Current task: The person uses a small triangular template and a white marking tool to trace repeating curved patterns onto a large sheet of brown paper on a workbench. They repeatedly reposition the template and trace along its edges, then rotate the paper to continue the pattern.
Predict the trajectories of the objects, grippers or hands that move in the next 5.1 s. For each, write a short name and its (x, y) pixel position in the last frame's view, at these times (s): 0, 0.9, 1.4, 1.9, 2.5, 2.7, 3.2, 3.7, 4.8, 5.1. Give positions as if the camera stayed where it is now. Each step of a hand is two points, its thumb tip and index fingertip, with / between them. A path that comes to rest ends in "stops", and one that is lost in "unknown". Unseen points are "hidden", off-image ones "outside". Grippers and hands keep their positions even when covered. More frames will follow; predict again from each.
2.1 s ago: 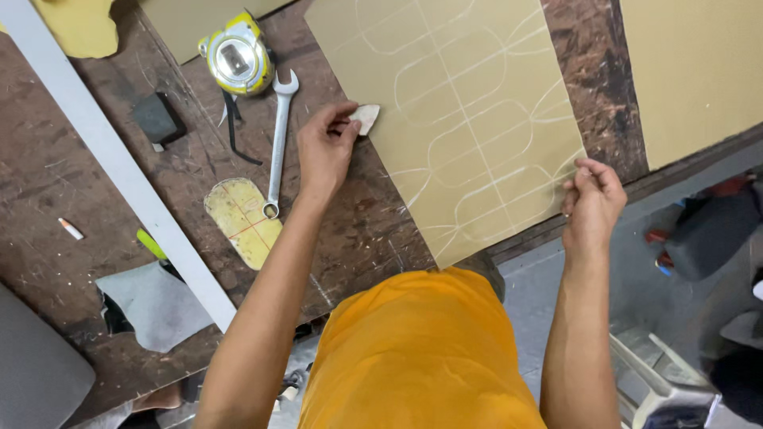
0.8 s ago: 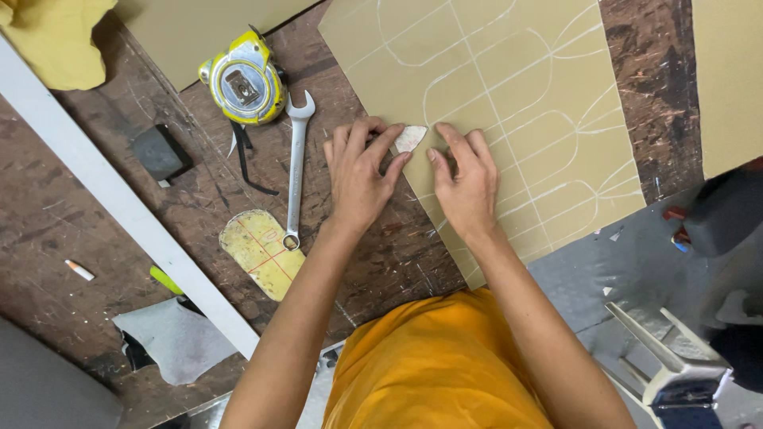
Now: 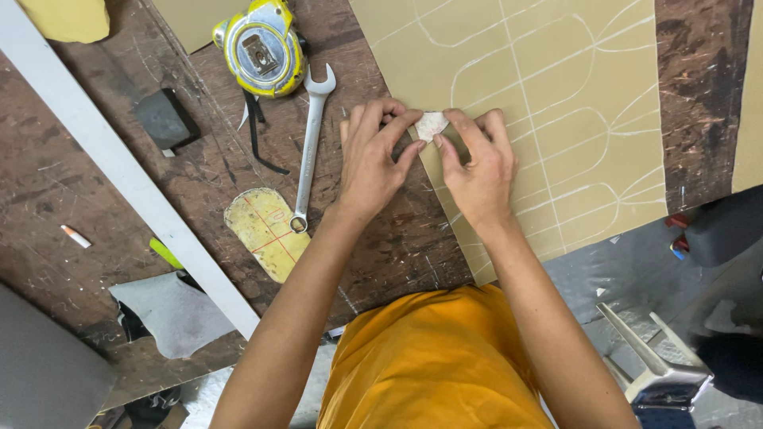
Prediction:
white chalk marking stick: hidden hidden hidden hidden hidden hidden (505, 147) (468, 120) (463, 128) (460, 130)
left hand: (422, 149)/(419, 113) (423, 151)/(417, 115) (422, 150)/(417, 113) (426, 147)/(420, 116) (426, 146)/(429, 113) (423, 150)/(438, 121) (423, 146)/(446, 110) stops
right hand: (439, 138)/(448, 110) (439, 141)/(451, 111) (450, 144)/(457, 120) (446, 144)/(452, 122) (439, 148)/(453, 123) (441, 150)/(451, 125) (503, 141)/(492, 130) (466, 124)/(463, 113) (460, 129)/(460, 122) (457, 130)/(458, 125)

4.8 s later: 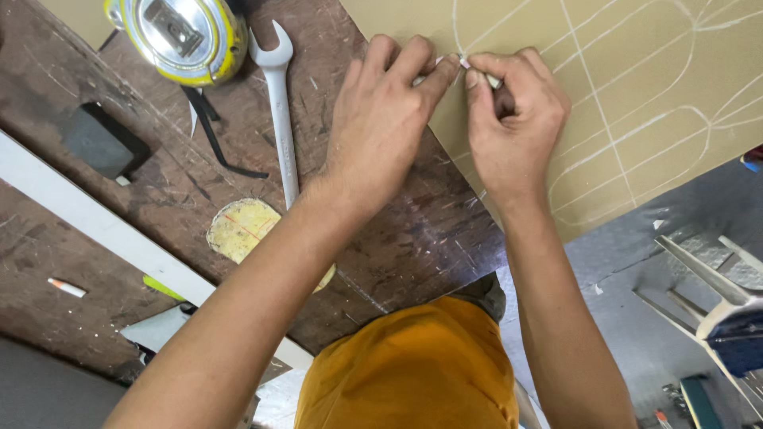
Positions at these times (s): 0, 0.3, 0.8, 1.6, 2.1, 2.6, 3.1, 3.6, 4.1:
small white triangular template: (432, 69) (444, 87) (444, 84) (444, 67) (443, 90) (434, 74) (442, 83) (440, 79) (432, 80)
white chalk marking stick: (479, 73) (474, 76) (456, 123) (567, 116) (473, 46) (467, 37) (467, 8) (475, 54) (464, 54)
left hand: (418, 110)/(451, 62) (417, 102)/(449, 59) (429, 101)/(447, 57) (421, 103)/(454, 57) (428, 114)/(425, 80) (455, 92)/(432, 82) (456, 97)/(430, 86) (463, 101)/(425, 86) (460, 94)/(424, 85)
right hand: (475, 75)/(473, 64) (471, 78)/(471, 70) (450, 125)/(446, 114) (568, 129)/(561, 117) (464, 64)/(457, 54) (473, 74)/(456, 64) (487, 8)/outside (492, 42)/(479, 45) (484, 43)/(475, 46)

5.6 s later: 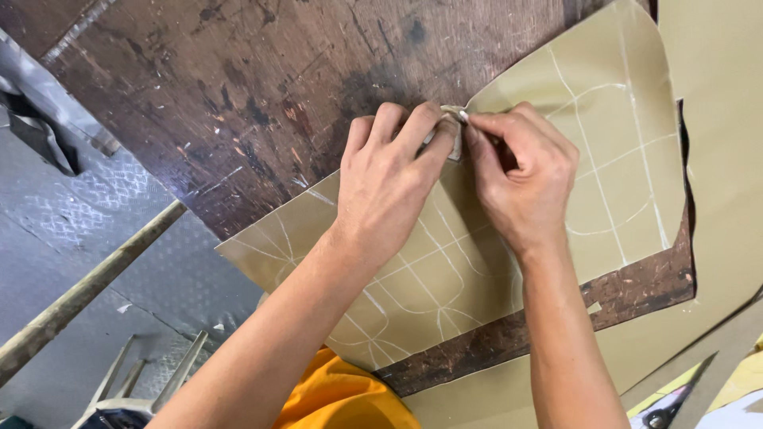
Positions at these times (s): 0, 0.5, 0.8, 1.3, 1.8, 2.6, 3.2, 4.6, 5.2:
small white triangular template: (452, 135) (451, 146) (453, 144) (454, 145) (453, 140) (452, 145) (454, 145) (250, 162) (228, 52)
white chalk marking stick: (464, 116) (467, 133) (465, 96) (478, 133) (471, 82) (467, 151) (465, 168) (537, 395) (505, 370)
left hand: (434, 161)/(448, 121) (432, 161)/(455, 112) (433, 159)/(452, 108) (435, 156)/(452, 107) (430, 163)/(450, 114) (428, 159)/(448, 113) (432, 156)/(450, 110) (243, 162)/(238, 113) (225, 55)/(232, 20)
right hand: (475, 128)/(475, 119) (478, 147)/(480, 142) (474, 110)/(477, 107) (487, 141)/(488, 133) (482, 102)/(484, 101) (476, 166)/(478, 163) (472, 183)/(473, 176) (512, 406)/(519, 385) (473, 337)/(495, 350)

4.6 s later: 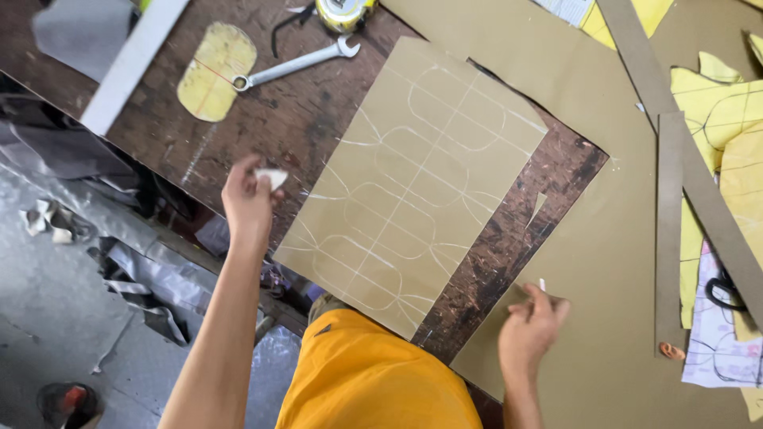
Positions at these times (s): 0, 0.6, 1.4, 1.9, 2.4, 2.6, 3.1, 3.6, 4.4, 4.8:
small white triangular template: (271, 179) (250, 136) hidden hidden (292, 262) (306, 292) (328, 260) (338, 239) (340, 224) (341, 224)
white chalk marking stick: (542, 285) (500, 271) (435, 324) (538, 304) (488, 233) (467, 203) hidden hidden hidden hidden
brown sheet with traced white patterns: (415, 181) (415, 181) (409, 190) (427, 202) (462, 201) stops
left hand: (267, 178)/(259, 158) (248, 135)/(249, 125) (420, 51)/(416, 31) (370, 74)/(358, 66) (296, 251)/(298, 230) (305, 289)/(306, 262) (319, 259)/(319, 239) (326, 234)/(330, 219) (328, 229)/(341, 216) (329, 232)/(341, 217)
right hand: (528, 304)/(525, 285) (462, 256)/(490, 265) (427, 308)/(434, 315) (508, 305)/(515, 302) (569, 135)/(575, 131) (464, 219)/(485, 182) (345, 272)/(348, 264) (343, 242)/(349, 238) (348, 227)/(353, 227) (348, 229)/(353, 228)

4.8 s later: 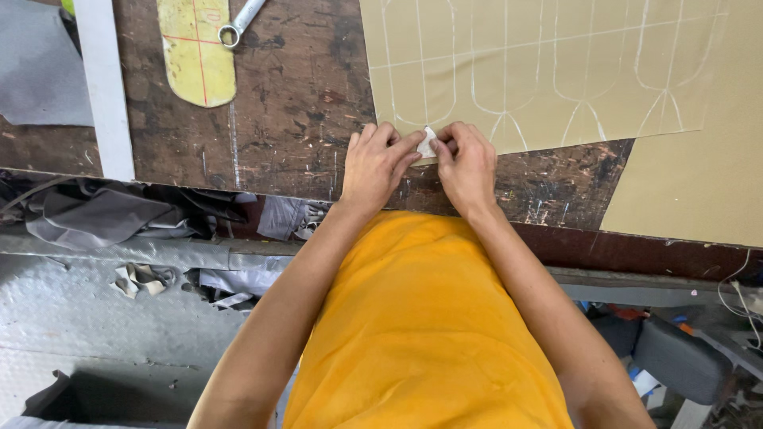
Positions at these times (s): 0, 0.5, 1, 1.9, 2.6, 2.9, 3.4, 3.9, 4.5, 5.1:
white chalk marking stick: hidden hidden hidden hidden (510, 144) (468, 143) (472, 121) (449, 130) (444, 134) (459, 124)
left hand: (419, 158)/(424, 135) (415, 157)/(423, 136) (416, 157)/(423, 135) (418, 157)/(426, 135) (412, 160)/(428, 134) (409, 160)/(426, 134) (402, 158)/(425, 132) (409, 157)/(426, 133) (405, 154)/(424, 133) (414, 162)/(425, 134)
right hand: (436, 144)/(442, 140) (440, 149)/(446, 139) (441, 148)/(449, 138) (444, 150)/(452, 133) (498, 141)/(490, 121) (467, 119)/(467, 130) (466, 127)/(465, 116) (454, 137)/(447, 124) (439, 153)/(438, 141) (456, 148)/(452, 133)

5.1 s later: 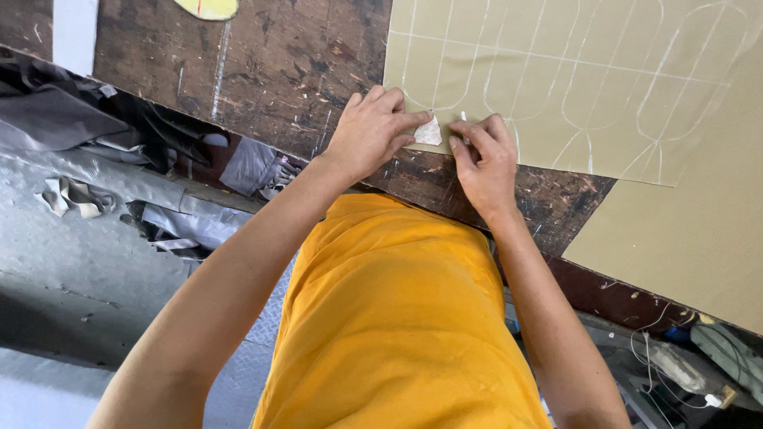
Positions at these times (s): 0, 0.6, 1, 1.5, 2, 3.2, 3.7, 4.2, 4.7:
white chalk marking stick: (464, 117) (457, 127) (452, 114) (436, 111) (445, 132) (461, 113) (446, 103) (409, 137) (404, 147)
left hand: (409, 143)/(427, 117) (419, 150)/(430, 124) (418, 148)/(432, 120) (419, 147)/(431, 116) (420, 145)/(431, 118) (426, 149)/(430, 121) (453, 166)/(433, 147) (471, 163)/(441, 145) (472, 166)/(445, 157)
right hand: (454, 141)/(454, 124) (442, 143)/(446, 134) (454, 127)/(455, 110) (446, 119)/(441, 111) (456, 142)/(451, 136) (466, 121)/(465, 106) (458, 106)/(453, 97) (418, 129)/(405, 124) (409, 140)/(400, 136)

